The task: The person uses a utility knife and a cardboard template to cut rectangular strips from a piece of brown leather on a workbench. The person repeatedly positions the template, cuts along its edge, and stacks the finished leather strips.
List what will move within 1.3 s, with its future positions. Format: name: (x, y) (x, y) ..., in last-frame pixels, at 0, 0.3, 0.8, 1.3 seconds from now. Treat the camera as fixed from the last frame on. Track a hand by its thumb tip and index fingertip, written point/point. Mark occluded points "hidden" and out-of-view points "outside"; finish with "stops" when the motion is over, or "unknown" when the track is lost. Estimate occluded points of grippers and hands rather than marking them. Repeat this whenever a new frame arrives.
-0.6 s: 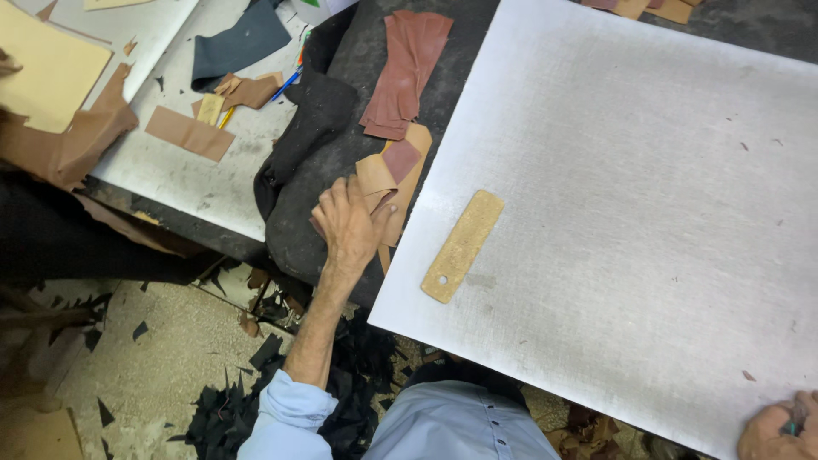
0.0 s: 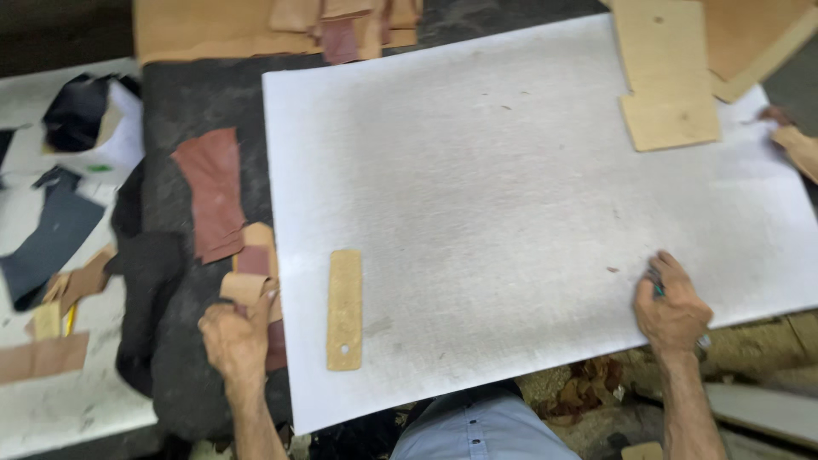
narrow cardboard template with hole: (344, 309) (344, 309) (343, 296) (413, 290)
teal utility knife: (656, 281) (650, 284) (632, 288) (627, 294)
left hand: (275, 295)/(233, 313) (261, 282)/(238, 300) (344, 290)/(327, 304) (375, 301)/(369, 301)
right hand: (654, 268)/(658, 258) (650, 274)/(657, 261) (636, 278)/(641, 264) (624, 292)/(629, 271)

